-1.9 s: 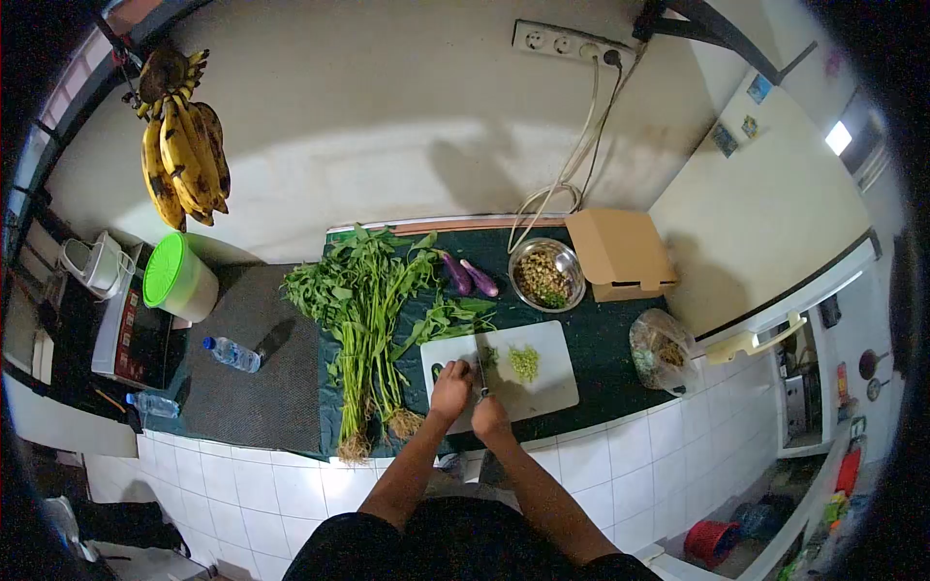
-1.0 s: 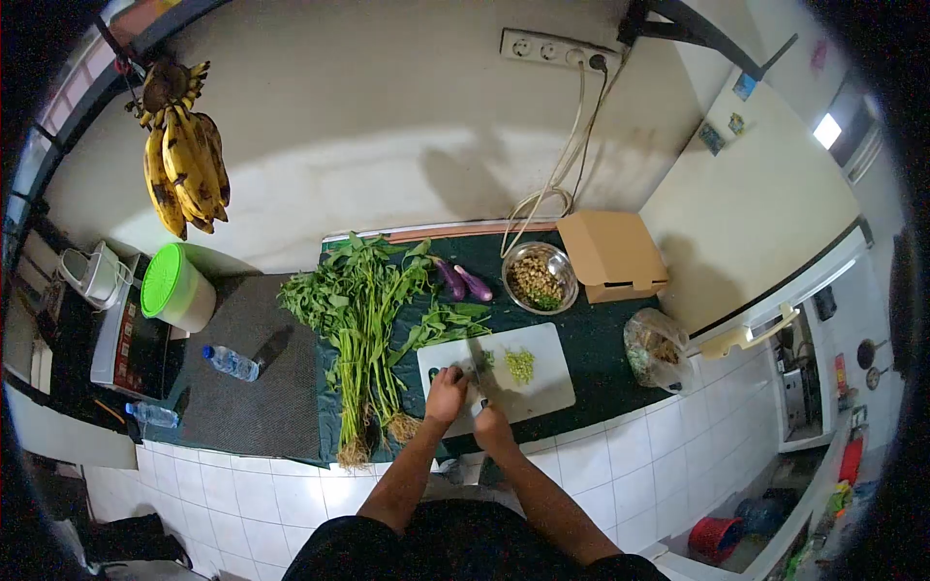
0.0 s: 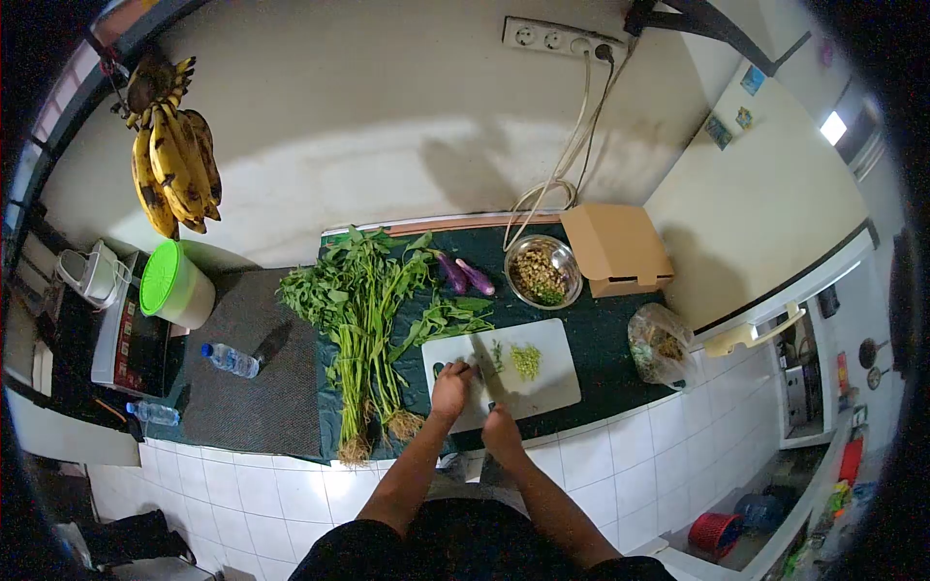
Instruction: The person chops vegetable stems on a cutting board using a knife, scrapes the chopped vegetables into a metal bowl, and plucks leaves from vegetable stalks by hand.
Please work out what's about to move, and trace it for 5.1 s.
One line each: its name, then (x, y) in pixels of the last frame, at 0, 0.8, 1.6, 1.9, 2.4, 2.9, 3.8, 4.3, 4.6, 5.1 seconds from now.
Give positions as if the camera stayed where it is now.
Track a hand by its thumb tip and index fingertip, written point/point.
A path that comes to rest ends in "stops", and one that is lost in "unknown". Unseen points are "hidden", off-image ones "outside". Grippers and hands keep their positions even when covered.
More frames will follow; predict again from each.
kitchen knife: (484, 381) (485, 389) (482, 383) (482, 386) (481, 388) (482, 390) (504, 389) (493, 398) (492, 391) (491, 389)
right hand: (489, 420)/(498, 410) (487, 431)/(498, 420) (483, 425)/(490, 416) (487, 423)/(496, 421) (488, 423)/(496, 413) (490, 419)/(499, 414) (503, 429)/(517, 429) (494, 433)/(509, 430) (490, 423)/(503, 424) (490, 420)/(497, 422)

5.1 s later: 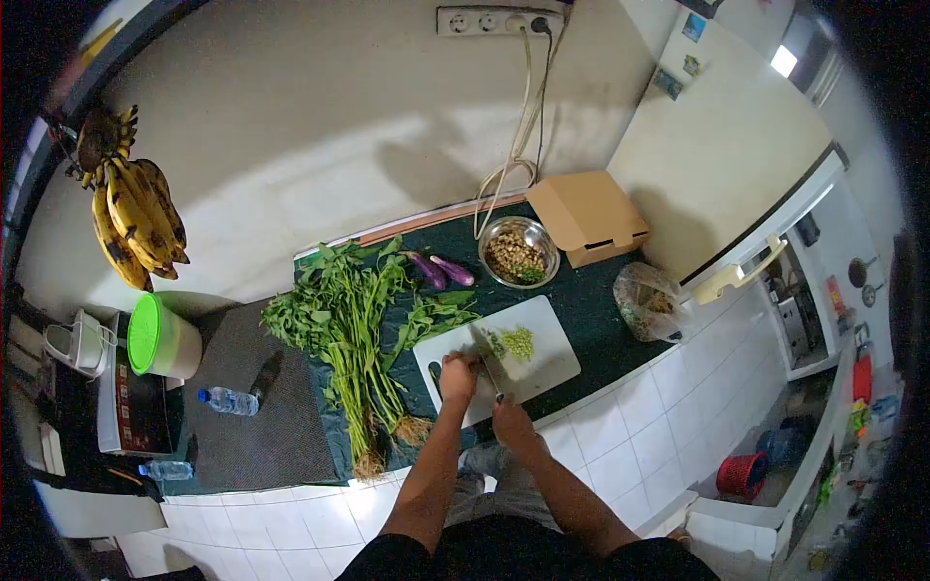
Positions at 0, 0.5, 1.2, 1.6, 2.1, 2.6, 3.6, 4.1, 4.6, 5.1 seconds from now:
left hand: (474, 366)/(473, 360) (477, 368)/(477, 360) (473, 369)/(472, 364) (472, 367)/(472, 362) (468, 367)/(468, 362) (469, 377)/(470, 370) (471, 374)/(469, 371) (467, 386)/(467, 381) (465, 382)/(468, 373) (460, 385)/(465, 376)

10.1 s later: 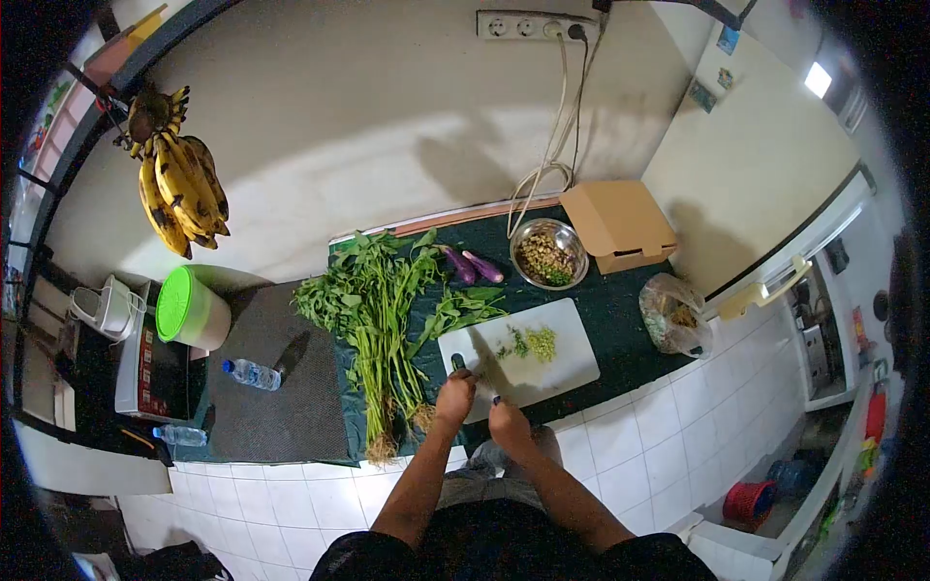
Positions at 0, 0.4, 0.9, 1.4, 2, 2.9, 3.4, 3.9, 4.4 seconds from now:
kitchen knife: (487, 383) (487, 382) (485, 383) (484, 382) (481, 374) (482, 380) (482, 384) (531, 365) (516, 380)
small bunch of green stems: (477, 375) (477, 375) (476, 375) (475, 374) (475, 374) (476, 378) (475, 375) (490, 362) (500, 355)
left hand: (472, 384)/(478, 378) (471, 385)/(477, 378) (471, 384)/(479, 378) (471, 385)/(475, 380) (472, 384)/(477, 377) (474, 384)/(474, 380) (475, 382)/(472, 380) (489, 373)/(489, 368) (499, 368)/(501, 362)
right hand: (488, 412)/(496, 413) (487, 406)/(496, 412) (489, 408)/(497, 414) (488, 409)/(497, 414) (484, 400)/(494, 404) (486, 405)/(494, 410) (483, 412)/(493, 410) (532, 406)/(546, 407) (524, 415)/(538, 416)

